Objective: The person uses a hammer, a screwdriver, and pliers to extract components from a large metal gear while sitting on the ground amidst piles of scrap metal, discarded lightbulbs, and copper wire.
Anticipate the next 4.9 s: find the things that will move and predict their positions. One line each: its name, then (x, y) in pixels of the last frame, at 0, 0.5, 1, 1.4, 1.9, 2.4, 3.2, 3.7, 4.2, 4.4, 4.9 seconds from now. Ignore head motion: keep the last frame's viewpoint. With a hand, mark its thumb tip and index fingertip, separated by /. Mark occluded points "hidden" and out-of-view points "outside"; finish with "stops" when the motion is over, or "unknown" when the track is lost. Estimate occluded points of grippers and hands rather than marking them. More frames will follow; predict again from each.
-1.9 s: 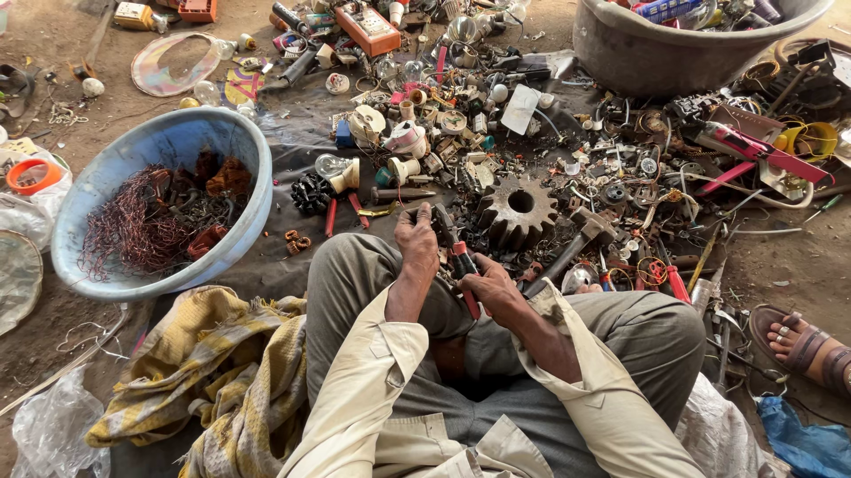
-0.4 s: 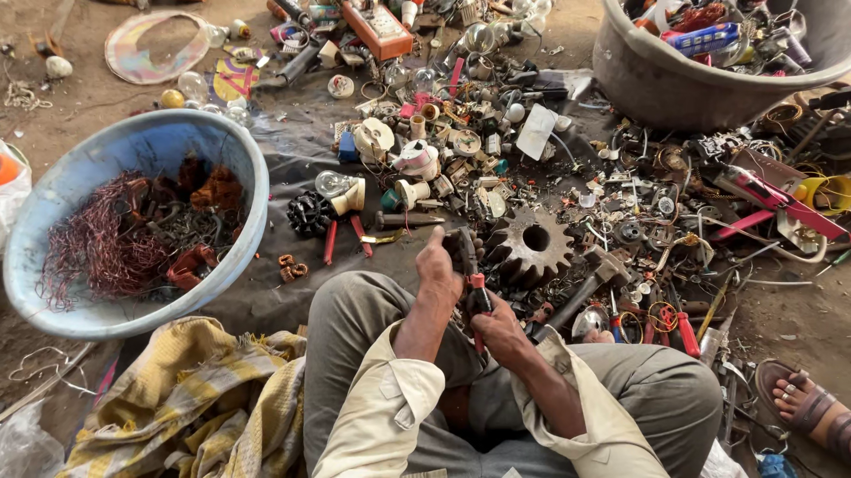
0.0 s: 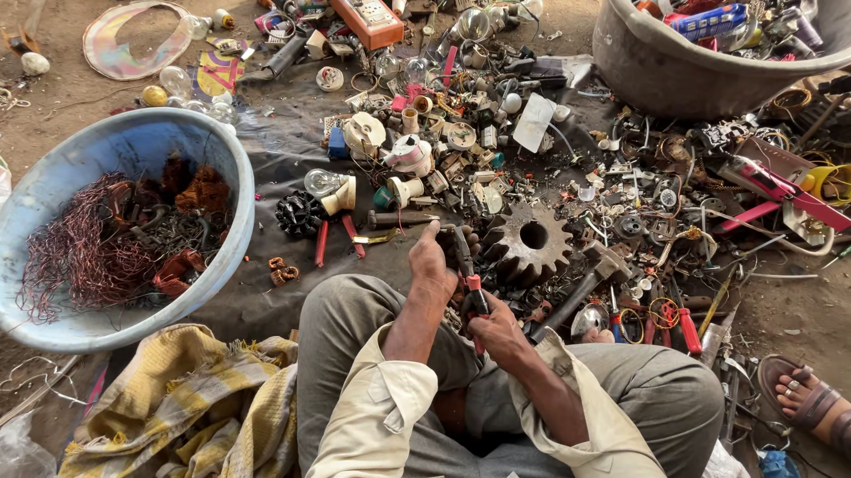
red and black handled pliers: (472, 284) (479, 279) (481, 280) (528, 268) (524, 280) (496, 290) (493, 280) (494, 281) (523, 279) (528, 269) (500, 286)
small dark metal component: (447, 242) (457, 244) (455, 245) (455, 247) (460, 251) (463, 249) (461, 238) (462, 240) (459, 247) (460, 241) (472, 245)
left hand: (432, 221)/(450, 225) (453, 224)/(462, 225) (448, 228)/(459, 228) (444, 229)/(451, 231) (452, 230)/(458, 227) (463, 240)/(467, 232) (469, 234)/(470, 236) (467, 232)/(470, 236) (452, 228)/(458, 234) (454, 224)/(461, 235) (472, 239)/(479, 230)
right hand: (471, 324)/(464, 311) (478, 322)/(472, 309) (483, 321)/(475, 304) (536, 301)/(533, 282) (522, 312)/(514, 296) (510, 337)/(498, 317) (495, 322)/(484, 303) (495, 320)/(493, 307) (525, 302)/(520, 296) (526, 303)/(520, 293) (512, 330)/(493, 301)

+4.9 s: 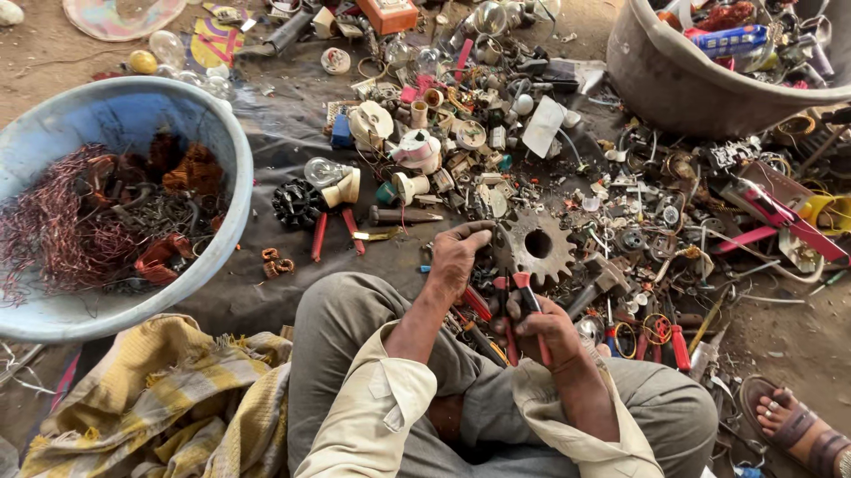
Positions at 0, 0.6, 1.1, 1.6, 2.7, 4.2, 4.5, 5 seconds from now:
red and black handled pliers: (513, 283) (513, 284) (508, 276) (485, 282) (486, 281) (522, 279) (518, 274) (503, 283)
small dark metal component: (485, 239) (485, 240) (349, 206) (445, 215) (466, 217) (437, 216) (450, 218) (477, 232)
left hand: (487, 233)/(493, 225) (488, 230)/(488, 224) (310, 187)/(330, 176) (443, 218)/(449, 197) (462, 234)/(467, 195) (447, 217)/(442, 209) (458, 224)/(460, 216) (484, 236)/(490, 221)
right hand: (524, 328)/(504, 298) (519, 331)/(504, 310) (509, 319)/(494, 300) (493, 315)/(485, 286) (492, 329)/(480, 310) (514, 304)/(515, 302) (509, 315)/(498, 299) (519, 336)/(511, 320)

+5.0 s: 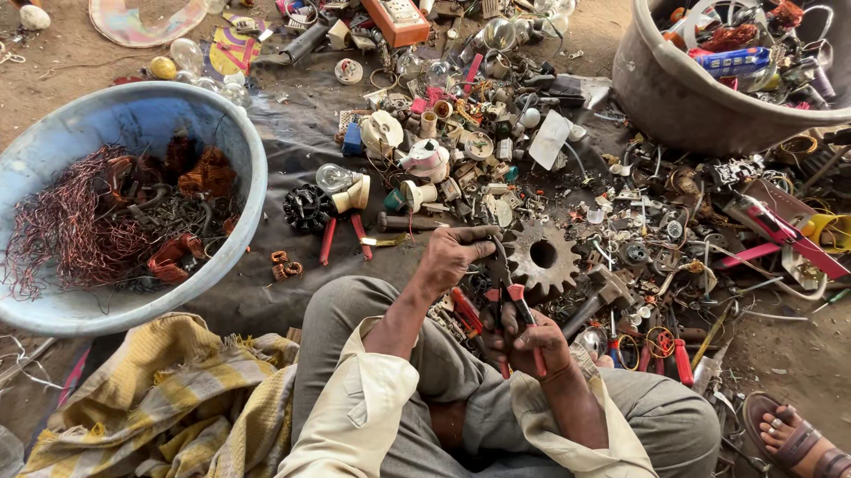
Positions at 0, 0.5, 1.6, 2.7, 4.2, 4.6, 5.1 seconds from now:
red and black handled pliers: (511, 293) (524, 289) (531, 275) (279, 216) (488, 333) stops
small dark metal component: (485, 243) (457, 219) hidden hidden (522, 280) (527, 286) (528, 287)
left hand: (492, 246)/(498, 233) (471, 236)/(470, 211) (491, 248)/(491, 252) (463, 230)/(466, 228) (521, 282)/(525, 267) (523, 278)/(529, 269) (526, 284)/(528, 277)
right hand: (525, 346)/(518, 330) (513, 320)/(512, 309) (529, 323)/(526, 305) (328, 253)/(300, 235) (529, 298)/(532, 281) stops

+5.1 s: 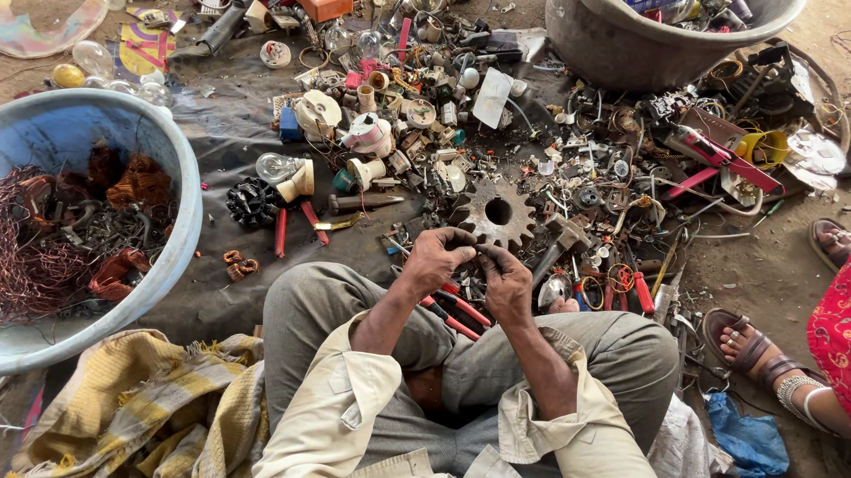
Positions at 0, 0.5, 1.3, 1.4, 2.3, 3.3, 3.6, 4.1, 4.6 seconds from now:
white plastic bulb holder: (368, 135) (368, 135) (368, 135) (368, 135) (381, 126) (456, 250) (414, 213) (267, 364) hidden
left hand: (472, 249)/(475, 242) (446, 239)/(441, 233) (452, 225)/(441, 224) (461, 245)/(465, 237) (392, 140)/(369, 110) (453, 252)/(436, 223) (395, 192)/(399, 206) (231, 360)/(227, 336) (261, 372)/(253, 366)
right hand: (481, 258)/(478, 247) (471, 260)/(476, 248) (464, 273)/(463, 260) (469, 270)/(470, 245) (438, 280)/(439, 271) (462, 270)/(469, 229) (460, 264)/(462, 239) (456, 273)/(455, 257) (446, 293)/(444, 277)

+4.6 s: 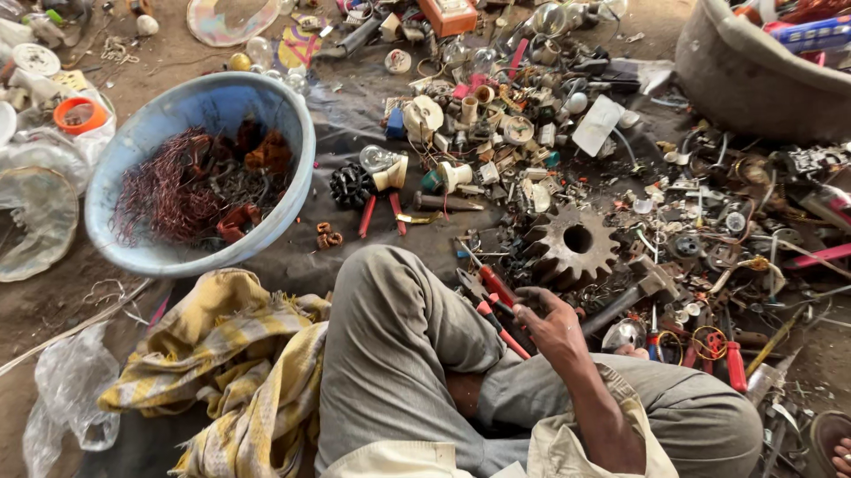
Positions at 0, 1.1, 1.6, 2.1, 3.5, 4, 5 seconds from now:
small metal ring part with wires: hidden hidden hidden hidden (563, 267) (561, 276) (554, 251)
left hand: (337, 329)/(332, 322) (500, 203)/(487, 207) (549, 241)/(548, 238) (555, 244)/(549, 246) (552, 282)/(547, 273) (546, 283)/(542, 287) (546, 263)/(537, 250)
right hand: (516, 307)/(518, 293) (526, 279)/(523, 270) (641, 240)/(631, 238) (684, 228)/(685, 225) (563, 272)/(570, 262) (561, 266)/(570, 269) (600, 281)/(625, 268)

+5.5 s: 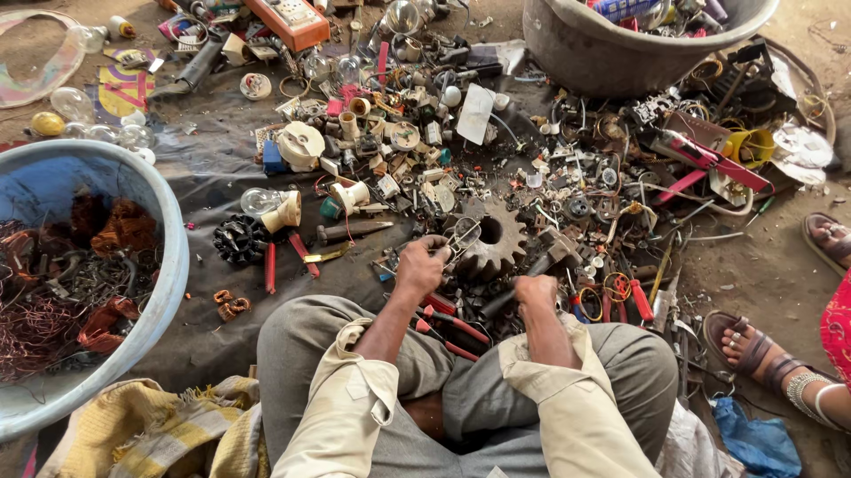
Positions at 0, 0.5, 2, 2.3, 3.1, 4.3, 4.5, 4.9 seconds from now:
metal hammer: (533, 272) (531, 272) (499, 244) (500, 261) (497, 228) (464, 250) (474, 256) (481, 244)
left hand: (447, 250)/(446, 242) (449, 247)/(450, 248) (456, 240)/(452, 254) (455, 244)/(453, 254) (459, 245)/(456, 256) (434, 228)/(442, 247) (453, 235)/(444, 254) (429, 222)/(430, 249)
right hand: (524, 284)/(537, 286) (521, 265)/(521, 271) (504, 271)/(526, 250) (499, 275)/(509, 263) (508, 260)/(516, 246) (470, 274)/(487, 244) (477, 279)/(488, 259) (487, 271)/(512, 244)

